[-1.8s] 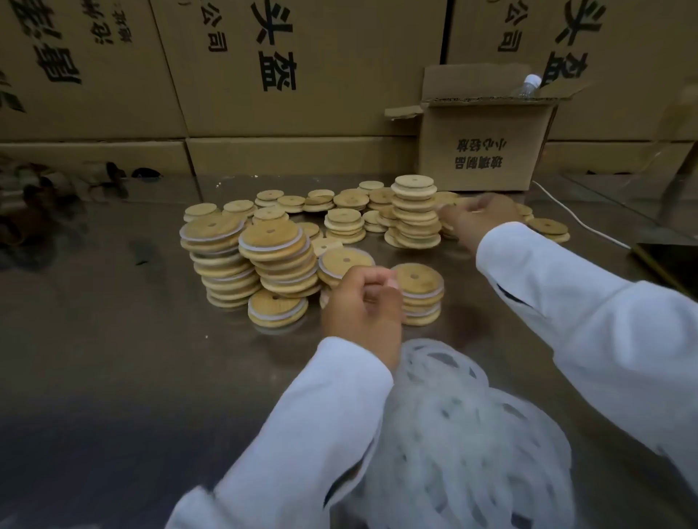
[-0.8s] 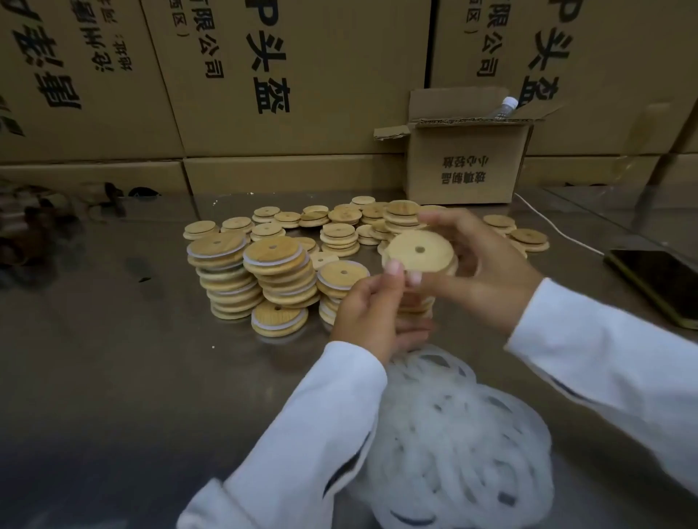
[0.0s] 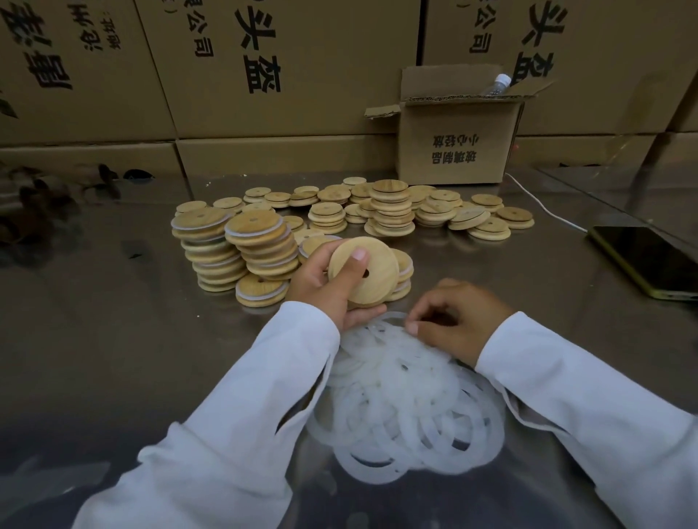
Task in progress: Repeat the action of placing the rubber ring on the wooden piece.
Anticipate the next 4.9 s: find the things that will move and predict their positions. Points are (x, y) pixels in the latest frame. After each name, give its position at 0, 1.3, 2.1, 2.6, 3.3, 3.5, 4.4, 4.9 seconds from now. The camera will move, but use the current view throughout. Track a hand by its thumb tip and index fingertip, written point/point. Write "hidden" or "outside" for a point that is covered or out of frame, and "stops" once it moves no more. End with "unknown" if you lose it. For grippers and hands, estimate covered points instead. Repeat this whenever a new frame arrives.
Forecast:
round wooden lid with hole: (364, 272) (393, 279) (390, 266) (401, 284) (389, 273) (392, 278) (397, 286) (384, 278)
translucent white rubber ring: hidden (391, 277) (389, 263) (400, 283) (391, 278) (394, 280) (400, 287) (388, 279)
left hand: (364, 247)/(367, 243) (382, 252)/(401, 250) (377, 248)/(392, 239) (402, 275)/(402, 257) (389, 264)/(390, 246) (391, 266)/(389, 252) (398, 274)/(399, 260) (377, 261)/(383, 259)
right hand: (399, 324)/(399, 326) (410, 257)/(418, 263) (414, 257)/(421, 261) (419, 259)/(426, 263) (416, 260)/(420, 266) (413, 263)/(418, 263) (417, 260)/(423, 267) (404, 271)/(410, 274)

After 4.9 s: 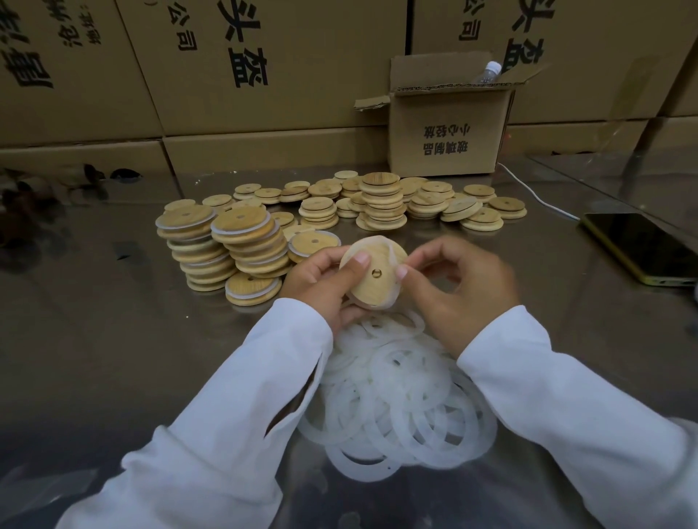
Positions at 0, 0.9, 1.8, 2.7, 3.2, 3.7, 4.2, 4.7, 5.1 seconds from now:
round wooden lid with hole: (374, 273) (377, 285) (373, 277) (375, 269) (369, 274) (378, 291) (380, 291) (380, 288) (379, 285)
translucent white rubber ring: (378, 274) (380, 283) (376, 277) (378, 270) (371, 275) (378, 291) (382, 291) (382, 289) (379, 285)
left hand: (367, 256)/(373, 254) (378, 263)/(384, 252) (373, 257)/(379, 245) (378, 248)/(381, 230) (374, 253)/(374, 239) (388, 265)/(390, 255) (389, 269)/(392, 256) (381, 269)/(387, 256) (383, 262)/(385, 254)
right hand: (394, 265)/(400, 268) (405, 261)/(405, 273) (410, 260)/(410, 272) (414, 255)/(412, 263) (404, 264)/(405, 271) (382, 264)/(386, 253) (403, 259)/(409, 272) (402, 255)/(403, 266) (395, 260)/(405, 257)

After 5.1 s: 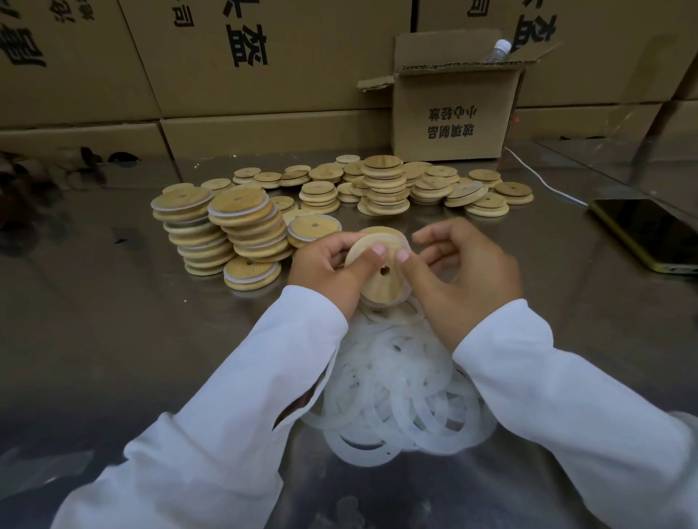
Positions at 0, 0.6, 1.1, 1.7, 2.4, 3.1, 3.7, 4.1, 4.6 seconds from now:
right hand: (397, 244)/(408, 241) (413, 238)/(416, 249) (407, 241)/(411, 247) (413, 243)/(417, 254) (414, 239)/(419, 245) (412, 239)/(419, 246) (406, 253)/(410, 253) (415, 245)/(418, 246) (412, 246)/(417, 242)

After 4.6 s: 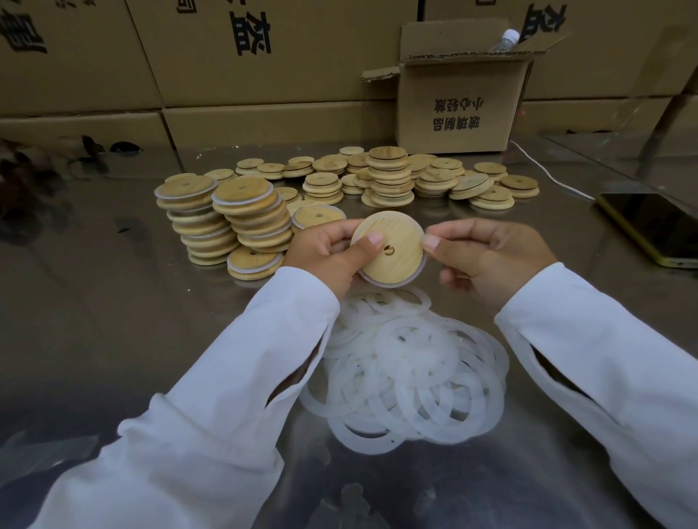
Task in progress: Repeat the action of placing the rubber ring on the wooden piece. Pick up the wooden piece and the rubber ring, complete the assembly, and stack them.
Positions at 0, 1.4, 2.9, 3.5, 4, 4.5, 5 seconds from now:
round wooden lid with hole: (388, 249) (380, 212) stops
translucent white rubber ring: (390, 252) (382, 218) stops
round wooden lid with hole: (387, 154) (386, 153) (356, 236) (341, 234) (377, 250) (397, 257) (398, 259)
translucent white rubber ring: hidden hidden (392, 300) (407, 265) (392, 255) (397, 254) (405, 250)
left hand: (379, 236)/(388, 227) (357, 238)/(368, 234) (363, 224)/(359, 221) (343, 218)/(344, 215) (345, 199)/(380, 225) (384, 233)/(407, 239) (387, 235)/(407, 235)
right hand: (418, 236)/(423, 232) (373, 153)/(402, 141) (405, 274)/(410, 280) (413, 234)/(409, 217) (401, 226)/(405, 207) (408, 218)/(419, 205) (419, 213)/(421, 222)

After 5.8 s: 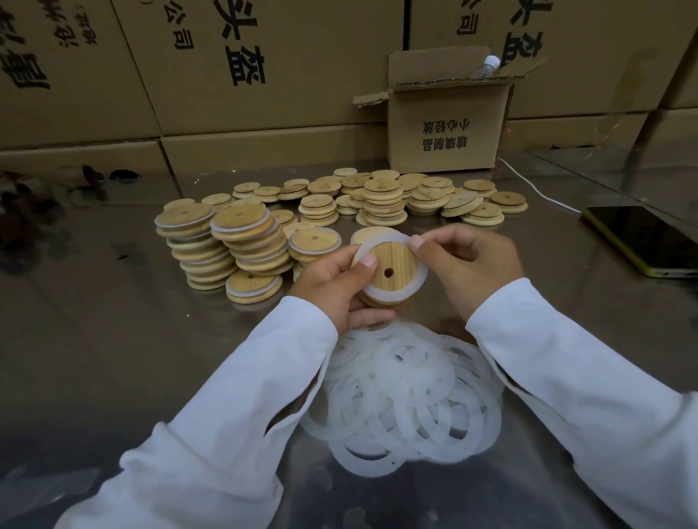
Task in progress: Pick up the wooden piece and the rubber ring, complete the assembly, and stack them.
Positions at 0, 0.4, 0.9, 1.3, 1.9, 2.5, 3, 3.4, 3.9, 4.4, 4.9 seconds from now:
round wooden lid with hole: (388, 273) (387, 272) (382, 265) (380, 263) (383, 257) (384, 262) (380, 262) (377, 259) (376, 255) (375, 286) (368, 268)
translucent white rubber ring: (390, 267) (389, 267) (384, 259) (383, 258) (386, 251) (386, 255) (383, 255) (380, 255) (378, 250) (375, 281) (371, 264)
left hand: (374, 254)/(391, 244) (370, 251)/(390, 246) (367, 244)/(382, 245) (371, 242)/(374, 223) (375, 236)/(384, 213) (374, 240)/(382, 226) (369, 240)/(376, 211) (365, 236)/(369, 215) (359, 236)/(372, 234) (377, 255)/(381, 254) (360, 239)/(368, 239)
right hand: (407, 237)/(409, 240) (406, 237)/(410, 245) (406, 235)/(410, 240) (406, 235)/(407, 237) (409, 230)/(412, 231) (406, 232)/(409, 236) (406, 234)/(408, 240) (401, 237)/(404, 241) (402, 246)/(407, 255) (392, 256)/(396, 261) (394, 245)/(399, 257)

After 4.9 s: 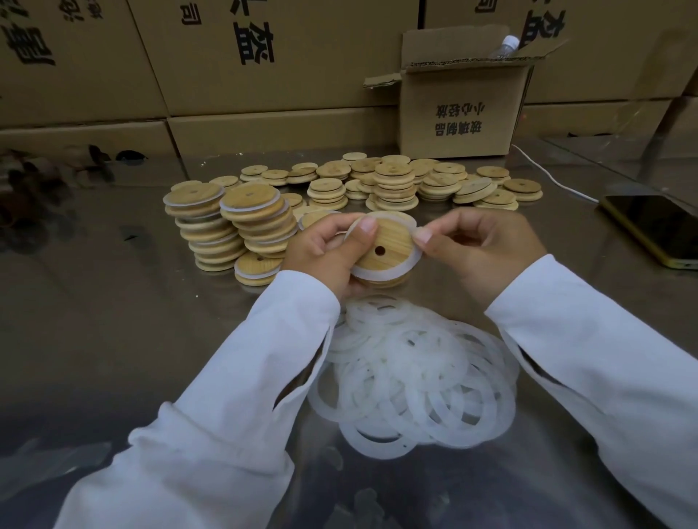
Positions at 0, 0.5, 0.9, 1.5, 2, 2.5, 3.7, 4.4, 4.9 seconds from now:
round wooden lid with hole: (381, 251) (388, 243) (391, 269) (391, 257) (390, 255) (391, 261) (386, 264) (381, 242) (369, 246)
translucent white rubber ring: (384, 247) (390, 241) (393, 270) (395, 258) (393, 256) (393, 260) (388, 264) (382, 240) (370, 246)
left hand: (374, 221)/(382, 221) (378, 219)/(380, 221) (395, 237)/(401, 230) (385, 231)/(397, 218) (384, 229)/(391, 220) (391, 238)/(396, 219) (398, 241)/(389, 228) (389, 218)/(391, 208) (380, 215)/(375, 225)
right hand: (408, 228)/(414, 240) (413, 230)/(421, 239) (404, 242)/(413, 246) (415, 222)/(417, 230) (408, 229)/(419, 237) (407, 227)/(419, 237) (408, 232)/(417, 246) (414, 216)/(417, 226) (394, 233)/(402, 236)

